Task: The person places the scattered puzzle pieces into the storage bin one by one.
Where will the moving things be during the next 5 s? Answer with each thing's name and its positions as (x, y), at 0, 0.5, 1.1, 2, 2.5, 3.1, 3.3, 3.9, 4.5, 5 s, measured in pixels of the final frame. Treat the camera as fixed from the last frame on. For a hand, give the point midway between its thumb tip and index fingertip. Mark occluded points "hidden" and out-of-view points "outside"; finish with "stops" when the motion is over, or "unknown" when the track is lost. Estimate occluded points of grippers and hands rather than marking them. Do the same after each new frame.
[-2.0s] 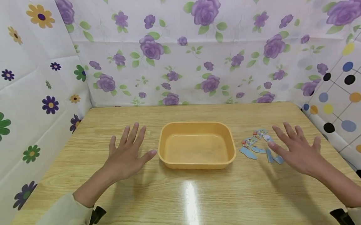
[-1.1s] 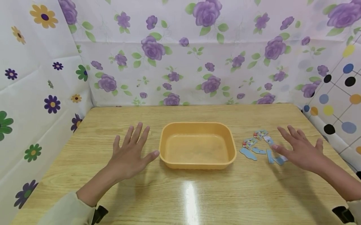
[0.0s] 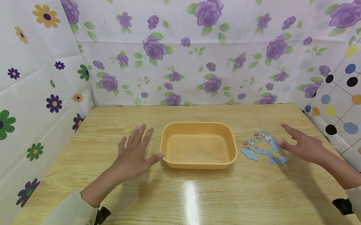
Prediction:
right hand: (275, 132) (275, 133) (273, 137) (270, 137) (267, 140) (268, 143) stops

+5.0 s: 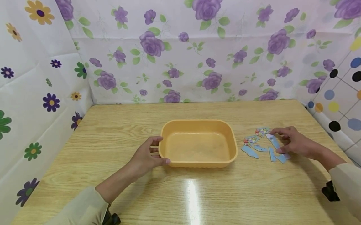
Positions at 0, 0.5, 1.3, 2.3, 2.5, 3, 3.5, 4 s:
long blue puzzle piece with a pale pink tip: (274, 141) (275, 140) (274, 137) (269, 131) (267, 129) (263, 125) (257, 122) (247, 120)
right hand: (268, 141) (270, 141) (269, 137) (264, 130) (262, 128) (258, 124) (252, 122) (244, 120)

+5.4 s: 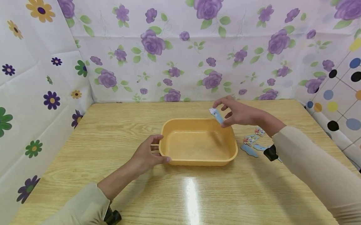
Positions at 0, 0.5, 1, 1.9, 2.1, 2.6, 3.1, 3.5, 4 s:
long blue puzzle piece with a pale pink tip: (217, 116) (209, 119) (196, 122) (185, 128) (184, 130) (177, 133) (180, 143) stops
right hand: (215, 117) (207, 120) (195, 122) (184, 129) (183, 131) (177, 133) (178, 132) (180, 129) (189, 122)

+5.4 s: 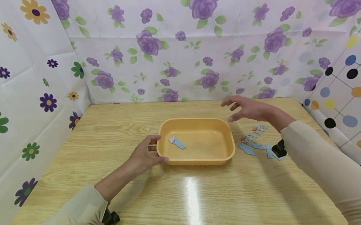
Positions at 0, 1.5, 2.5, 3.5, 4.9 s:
right hand: (221, 112) (258, 121) (277, 136) (277, 148) (278, 151)

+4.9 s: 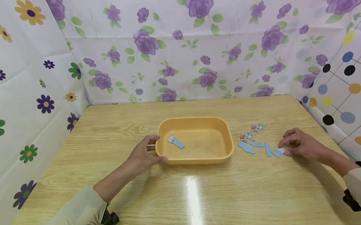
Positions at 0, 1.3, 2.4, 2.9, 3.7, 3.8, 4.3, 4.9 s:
short blue and pink puzzle piece: (279, 152) (278, 153) (275, 138) (273, 125) (261, 119) (260, 118) (250, 115) (236, 111)
right hand: (277, 148) (276, 149) (275, 135) (274, 123) (263, 117) (261, 116) (252, 112) (237, 109)

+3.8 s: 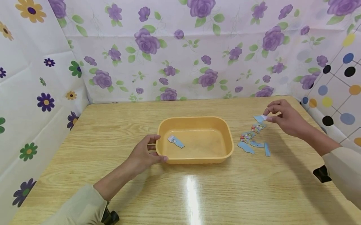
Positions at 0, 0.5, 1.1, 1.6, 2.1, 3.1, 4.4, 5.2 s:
short blue and pink puzzle piece: (260, 118) (251, 115) (236, 111) (221, 116) (211, 120) (195, 131) (189, 141) (189, 141)
right hand: (262, 117) (252, 113) (238, 109) (222, 113) (213, 117) (195, 129) (188, 129) (200, 125)

